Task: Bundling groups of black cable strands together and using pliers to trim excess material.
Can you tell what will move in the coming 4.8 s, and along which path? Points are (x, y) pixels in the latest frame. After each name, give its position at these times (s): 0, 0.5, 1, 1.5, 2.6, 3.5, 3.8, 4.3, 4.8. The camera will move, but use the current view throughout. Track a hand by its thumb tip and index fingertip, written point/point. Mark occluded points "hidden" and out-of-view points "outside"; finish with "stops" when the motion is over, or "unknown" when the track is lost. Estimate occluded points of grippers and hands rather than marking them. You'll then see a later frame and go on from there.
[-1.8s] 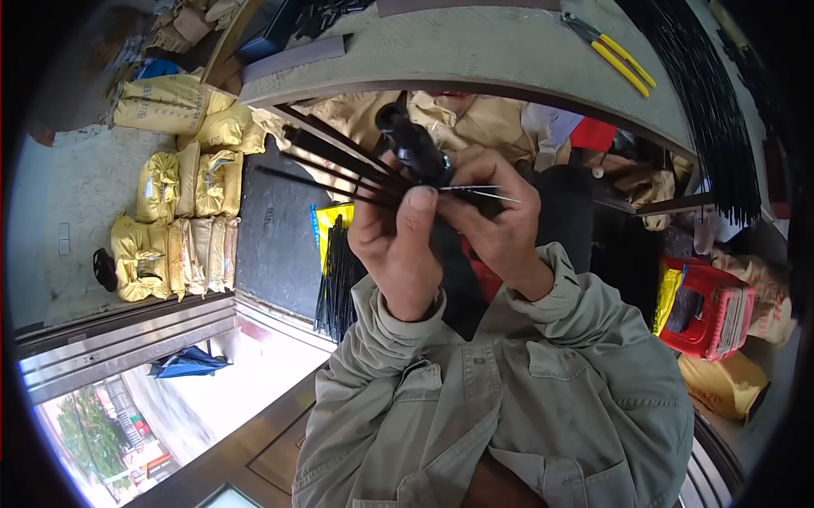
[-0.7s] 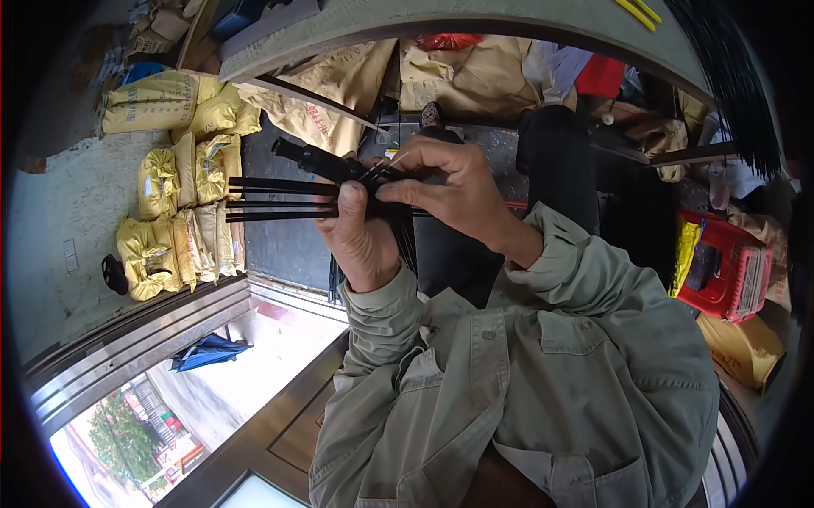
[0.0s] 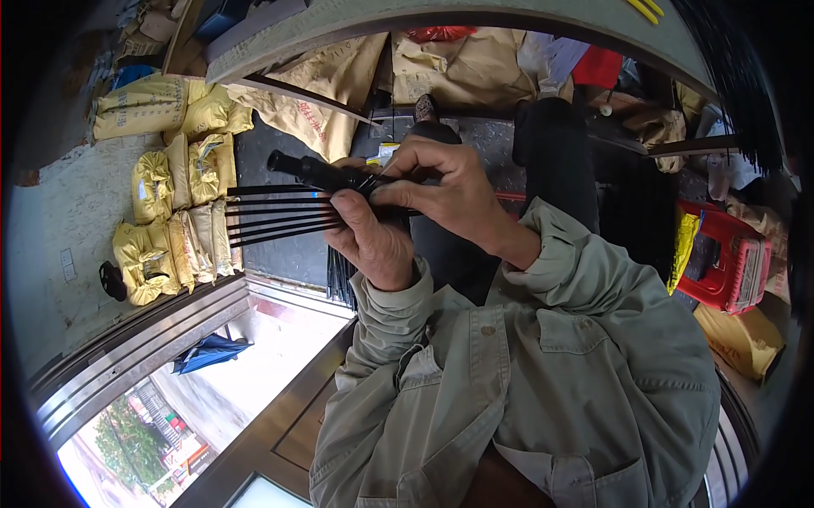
bundle of black umbrella ribs with tubular runner: (356, 197) (353, 206) (357, 215) (402, 195) (425, 213) (424, 203) (426, 203) (437, 228) (406, 208)
yellow-handled end-cutting pliers: (644, 8) (644, 8) (644, 8) outside (514, 134) (533, 142) (539, 149) (552, 159) (503, 123)
left hand: (331, 202)/(348, 165) (332, 212)/(360, 170) (367, 211)/(383, 178) (448, 179)/(420, 157) (461, 193)/(440, 180) (458, 194)/(443, 178) (455, 196)/(441, 178) (464, 230)/(455, 201) (451, 201)/(437, 184)
right hand: (377, 200)/(384, 185) (384, 209)/(401, 194) (394, 206)/(399, 171) outside (490, 207)/(489, 168) (575, 122)/(529, 90) (581, 126)/(535, 92) (583, 132)/(566, 109) (516, 95)/(481, 79)

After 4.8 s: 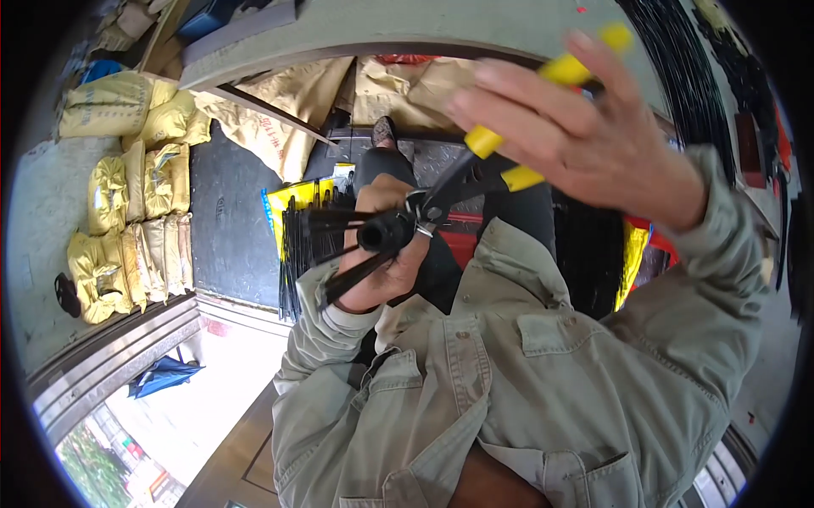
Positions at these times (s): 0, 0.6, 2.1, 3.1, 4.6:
bundle of black umbrella ribs with tubular runner: (388, 232) (392, 205) (387, 169) (397, 260) (411, 219)
yellow-handled end-cutting pliers: (496, 161) (513, 212) (462, 202) (527, 253) (509, 238)
left hand: (430, 227)/(420, 211) (414, 210)/(409, 193) (406, 193)/(394, 157) (442, 294)/(443, 221) (432, 272)/(440, 179)
right hand: (501, 133)/(478, 119) (529, 172)/(524, 160) (510, 159)/(507, 147) (547, 291)/(511, 229) (553, 263)/(544, 248)

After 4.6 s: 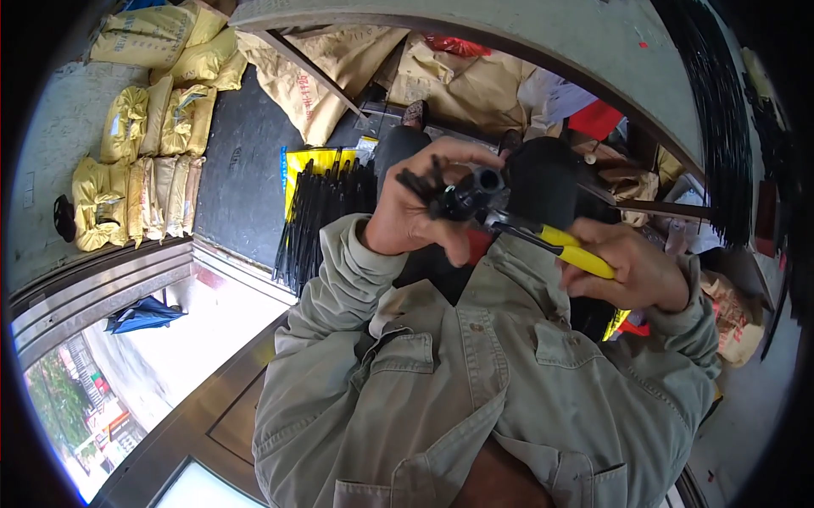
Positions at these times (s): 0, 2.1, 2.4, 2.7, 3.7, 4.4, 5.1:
bundle of black umbrella ribs with tubular runner: (464, 199) (371, 200) (385, 218) (378, 198) (405, 161) (373, 146) (369, 148)
yellow-handled end-cutting pliers: (549, 241) (499, 171) (510, 236) (503, 215) (529, 201) (499, 171) (499, 97)
left hand: (476, 256)/(497, 169) (426, 191)/(377, 103) (437, 248)/(431, 145) (432, 247)/(440, 180) (376, 172)/(445, 142) (344, 144)/(417, 135) (327, 133)/(385, 119)
right hand: (576, 277)/(570, 261) (514, 154)/(501, 137) (528, 240)/(517, 201) (525, 244)/(524, 192) (558, 235)/(547, 223) (517, 202)/(514, 177) (499, 125)/(510, 101)

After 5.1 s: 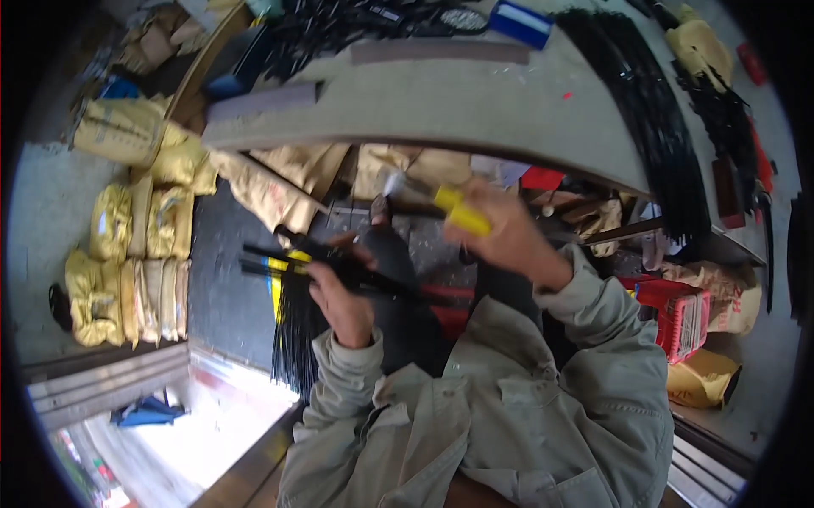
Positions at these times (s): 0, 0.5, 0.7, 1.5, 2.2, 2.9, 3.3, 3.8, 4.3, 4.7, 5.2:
bundle of black umbrella ribs with tubular runner: (343, 269) (365, 251) (358, 247) (379, 297) (408, 300) (398, 298) (386, 310) (360, 310) (365, 312) (360, 322) (373, 335)
yellow-handled end-cutting pliers: (445, 203) (461, 1) (459, 2) (430, 268) (430, 305) (448, 286) (461, 280) (447, 301) (445, 298) (444, 304) (487, 329)
left hand: (306, 262)/(352, 239) (360, 253)/(393, 237) (352, 246)/(386, 230) (383, 295)/(405, 266) (409, 306)/(424, 282) (401, 313)/(391, 273) (402, 318)/(405, 277) (363, 311)/(399, 279) (358, 327)/(393, 275) (361, 335)/(386, 275) (363, 352)/(414, 306)
right hand: (449, 229)/(455, 205) (475, 22)/(484, 17) (478, 23)/(481, 18) (418, 296)/(418, 277) (443, 287)/(443, 278) (422, 305)/(423, 292) (418, 307)/(419, 295) (494, 286)/(483, 273) (499, 267)/(487, 245) (493, 288)/(469, 271) (533, 326)/(511, 320)

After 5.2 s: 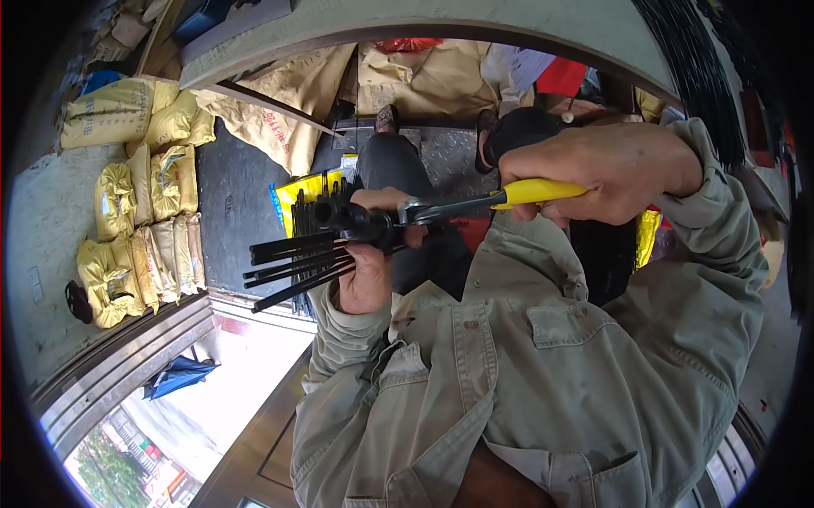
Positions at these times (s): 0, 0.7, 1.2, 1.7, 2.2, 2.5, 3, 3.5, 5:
bundle of black umbrella ribs with tubular runner: (362, 235) (329, 264) (343, 283) (350, 288) (337, 247) (348, 247) (344, 171) (388, 170) (370, 140)
yellow-handled end-cutting pliers: (500, 199) (427, 206) (443, 233) (449, 229) (452, 210) (472, 229) (482, 67) outside outside
left hand: (347, 255)/(412, 199) (376, 295)/(355, 222) (410, 322)/(370, 246) (412, 306)/(382, 249) (326, 271)/(383, 199) (334, 278)/(408, 202) (378, 164)/(380, 143) (245, 186)/(275, 160) (393, 150)/(393, 128)
right hand: (561, 218)/(533, 209) (475, 205)/(461, 185) (490, 228)/(480, 207) (499, 225)/(485, 203) (502, 214)/(479, 194) (529, 237)/(505, 224) (505, 85)/(493, 58) (530, 184)/(484, 131) outside

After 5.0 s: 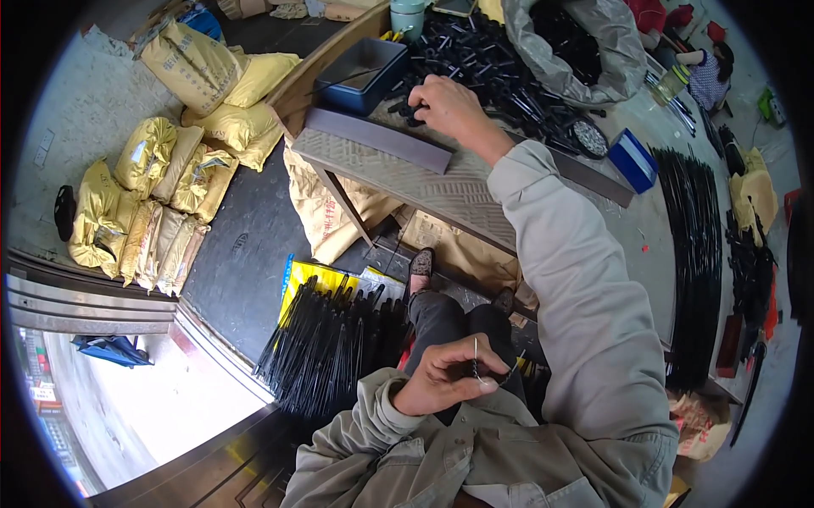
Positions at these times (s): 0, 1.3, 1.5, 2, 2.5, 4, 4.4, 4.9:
bundle of black umbrella ribs with tubular runner: (481, 372) (571, 378) (570, 375) (557, 372) (547, 370) (477, 411) (486, 403) (456, 422)
small black plastic notch cap: hidden (587, 361) (587, 363) (577, 367) (557, 363) (468, 409) (478, 397) (446, 427)
left hand: (494, 388)/(501, 374) (576, 383)/(576, 364) (575, 381)/(574, 361) (557, 384)/(557, 355) (547, 381)/(545, 345) (465, 426)/(465, 400) (468, 409)/(470, 373) (456, 434)/(455, 394)
right hand: (419, 111)/(419, 102) (598, 370)/(599, 355) (594, 379)/(601, 358) (574, 374)/(585, 370) (558, 372)/(573, 369) (476, 415)/(494, 400) (479, 408)/(505, 398) (481, 409)/(492, 405)

